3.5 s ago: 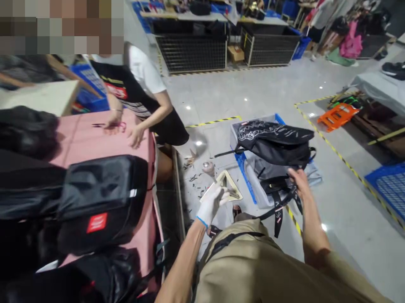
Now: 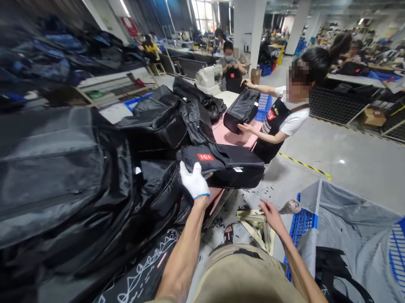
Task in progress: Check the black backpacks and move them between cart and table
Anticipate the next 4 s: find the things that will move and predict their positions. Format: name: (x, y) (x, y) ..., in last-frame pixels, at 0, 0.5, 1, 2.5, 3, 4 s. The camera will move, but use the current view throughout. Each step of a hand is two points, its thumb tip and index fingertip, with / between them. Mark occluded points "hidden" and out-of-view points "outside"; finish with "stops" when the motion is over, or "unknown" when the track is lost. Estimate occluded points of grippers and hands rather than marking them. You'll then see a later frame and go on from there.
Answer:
black backpack with red label: (221, 166) (212, 179) (225, 181) (228, 191) (266, 202) (346, 184)
left hand: (196, 165)/(182, 159) (234, 193)/(233, 187) (207, 187)/(216, 181) unknown
right hand: (261, 207)/(259, 203) (227, 178)/(230, 170) (233, 178)/(229, 173) (229, 176)/(229, 164) (285, 213)/(280, 209) (305, 182)/(311, 193)

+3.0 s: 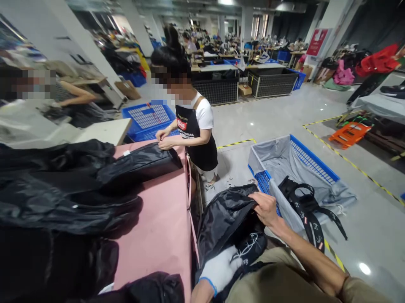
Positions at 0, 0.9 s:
black backpack with red label: (229, 231) (253, 181)
right hand: (251, 201)/(246, 201) (245, 162)/(254, 165)

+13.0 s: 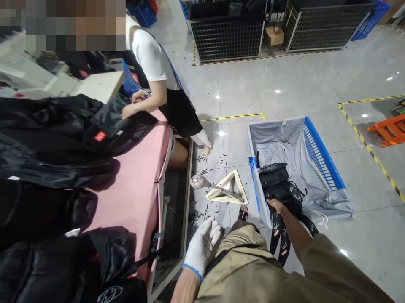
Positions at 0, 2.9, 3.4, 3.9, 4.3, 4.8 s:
black backpack with white lettering: hidden outside (95, 271) (106, 264) (94, 286) (109, 251)
black bag with printed straps: (282, 192) hidden hidden hidden (269, 192) (269, 192)
left hand: (211, 223)/(213, 218) outside (85, 293)/(83, 287) outside/(102, 298) (124, 283)/(122, 262) (144, 252)/(151, 246)
right hand: (266, 197)/(268, 202) outside/(100, 278) (108, 256)/(134, 226) (97, 243)/(116, 224) (41, 278)/(64, 262) (71, 285)/(63, 251)

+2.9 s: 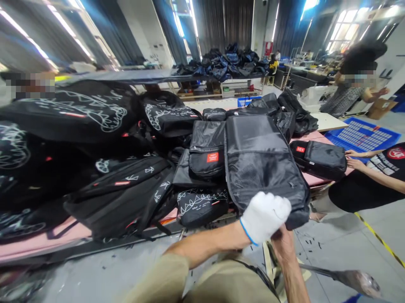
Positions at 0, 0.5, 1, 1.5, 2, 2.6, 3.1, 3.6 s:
black backpack with white lettering: (265, 168) (289, 211) (273, 202) (260, 200) (282, 202) (307, 256) (355, 278) (352, 263)
left hand: (285, 205)/(289, 204) (290, 219)/(288, 213) (242, 195)/(243, 199) (252, 211)/(262, 203) (271, 218)/(272, 220) (290, 266)/(301, 282) (368, 250)/(377, 253) (388, 248)/(373, 252)
right hand: (274, 218)/(272, 206) (306, 221)/(311, 220) (301, 202)/(302, 201) (280, 183)/(281, 184) (281, 200)/(304, 192) outside/(365, 301) outside/(395, 301) (389, 253)/(385, 270)

